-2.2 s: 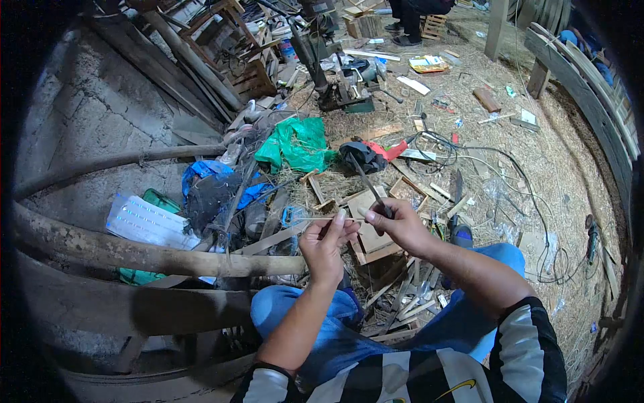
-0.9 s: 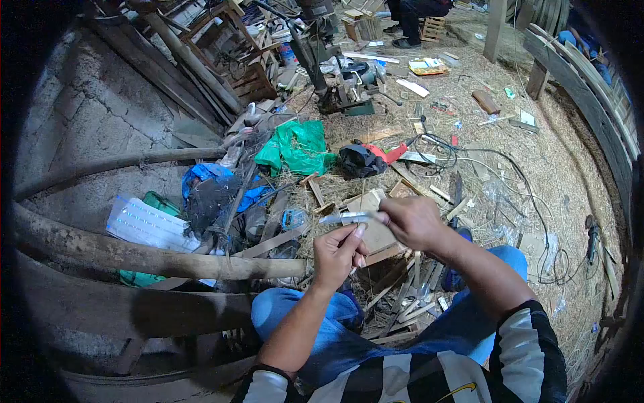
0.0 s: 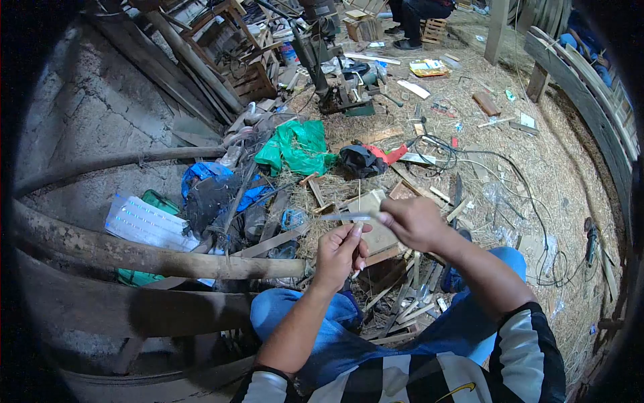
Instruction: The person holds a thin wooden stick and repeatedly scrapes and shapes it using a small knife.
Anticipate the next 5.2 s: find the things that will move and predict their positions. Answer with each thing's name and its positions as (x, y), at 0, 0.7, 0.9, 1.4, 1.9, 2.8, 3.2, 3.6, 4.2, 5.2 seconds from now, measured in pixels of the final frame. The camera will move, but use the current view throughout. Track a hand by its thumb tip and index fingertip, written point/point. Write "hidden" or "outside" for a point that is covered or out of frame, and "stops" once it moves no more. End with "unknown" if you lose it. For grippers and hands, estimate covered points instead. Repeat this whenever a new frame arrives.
small knife: (363, 215) (389, 171) (362, 215) (379, 178) (377, 181) (386, 169) (357, 222) (376, 194) (362, 215) (381, 173)
right hand: (380, 218)/(391, 215) (402, 175)/(412, 179) (377, 217)/(385, 212) (394, 184)/(403, 187) (390, 185)/(400, 187) (397, 175)/(408, 179) (373, 223)/(386, 219) (387, 198)/(396, 196) (375, 218)/(387, 214) (391, 180)/(402, 186)

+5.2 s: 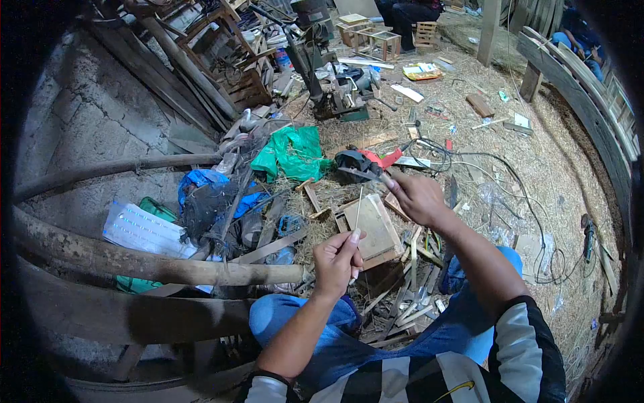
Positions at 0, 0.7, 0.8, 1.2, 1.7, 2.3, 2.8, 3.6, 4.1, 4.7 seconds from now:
small knife: (375, 177) (376, 177) (370, 186) (357, 217) (373, 175) (368, 183) (357, 224) (383, 178) (373, 195) (375, 184)
left hand: (355, 233)/(365, 235) (353, 234)/(366, 239) (351, 232)/(365, 237) (351, 232)/(363, 240) (349, 232)/(362, 239) (371, 238)/(375, 234) (357, 234)/(362, 228) (361, 239)/(363, 234) stops
right hand: (386, 184)/(396, 190) (387, 185)/(397, 187) (382, 191)/(391, 192) (371, 218)/(382, 216) (383, 184)/(386, 191) (374, 198)/(380, 203) (377, 225)/(384, 218) (396, 185)/(405, 186) (382, 199)/(392, 199) (389, 192)/(397, 191)

